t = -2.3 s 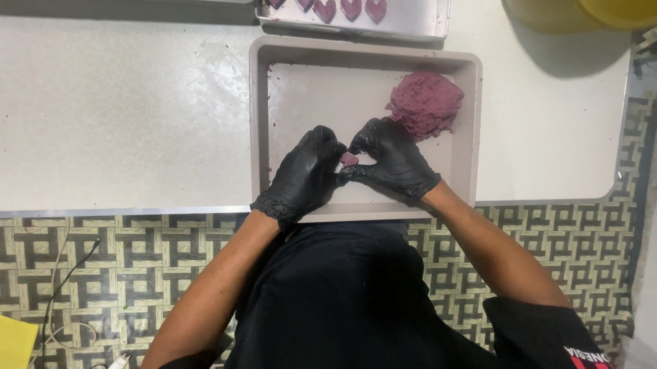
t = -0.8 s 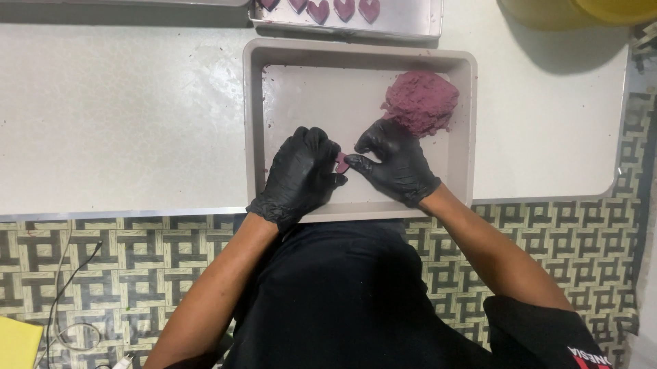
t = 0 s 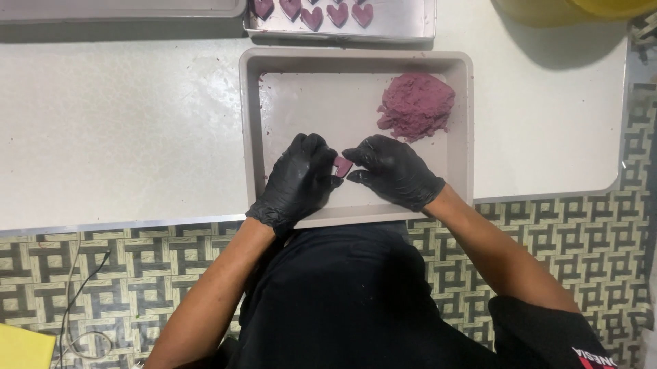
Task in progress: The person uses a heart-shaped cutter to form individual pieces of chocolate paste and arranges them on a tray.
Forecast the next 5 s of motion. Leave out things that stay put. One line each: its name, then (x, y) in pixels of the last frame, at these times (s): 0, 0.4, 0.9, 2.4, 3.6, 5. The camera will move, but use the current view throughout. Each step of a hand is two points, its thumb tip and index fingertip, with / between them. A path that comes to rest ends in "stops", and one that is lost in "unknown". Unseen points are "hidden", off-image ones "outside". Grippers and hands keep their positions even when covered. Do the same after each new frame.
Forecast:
heart-shaped metal cutter: (341, 166) (342, 165) (343, 166) (324, 148) (293, 120) (294, 120)
heart-shaped purple paste piece: (342, 166) (344, 166) (346, 166) (343, 167) (343, 167) (340, 189)
left hand: (337, 184)/(331, 165) (337, 177)/(334, 169) (340, 178)/(337, 164) (321, 141)/(320, 111) (307, 130)/(296, 103) (306, 129)/(297, 103)
right hand: (352, 173)/(349, 156) (352, 169)/(348, 156) (350, 172)/(347, 157) (350, 143)/(342, 127) (361, 160)/(347, 144) (334, 197)/(331, 181)

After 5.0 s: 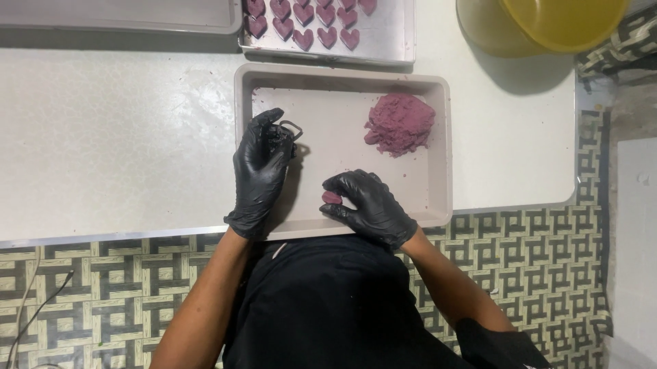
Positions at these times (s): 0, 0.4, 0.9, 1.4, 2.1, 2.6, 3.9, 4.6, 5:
heart-shaped metal cutter: (289, 131) (289, 131) (287, 134) (308, 145) (312, 150) (321, 162) stops
heart-shaped purple paste piece: (332, 198) (345, 161) (372, 22) (368, 17) stops
left hand: (301, 139)/(293, 115) (299, 141)/(287, 110) (288, 142)/(281, 117) (302, 149)/(308, 145) (306, 151)/(312, 154) (319, 164)/(324, 161) (316, 166)/(321, 166) stops
right hand: (324, 207)/(321, 191) (338, 174)/(325, 152) (379, 22)/(379, 2) (376, 23)/(374, 6) (391, 21)/outside (390, 115)/(385, 96) (387, 122)/(382, 102) (417, 131)/(411, 118) (419, 137)/(409, 106)

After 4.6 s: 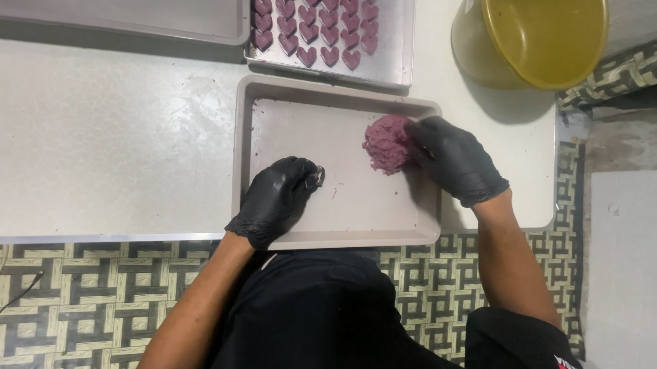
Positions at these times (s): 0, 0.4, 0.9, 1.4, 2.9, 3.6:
small lump of purple paste: hidden hidden (387, 157) (335, 170) (324, 172) (323, 173)
right hand: (411, 152)/(406, 139) (412, 157)/(404, 127) (383, 171)/(375, 140) (328, 172)/(333, 152) (332, 159)/(325, 147) (332, 177)/(328, 172)

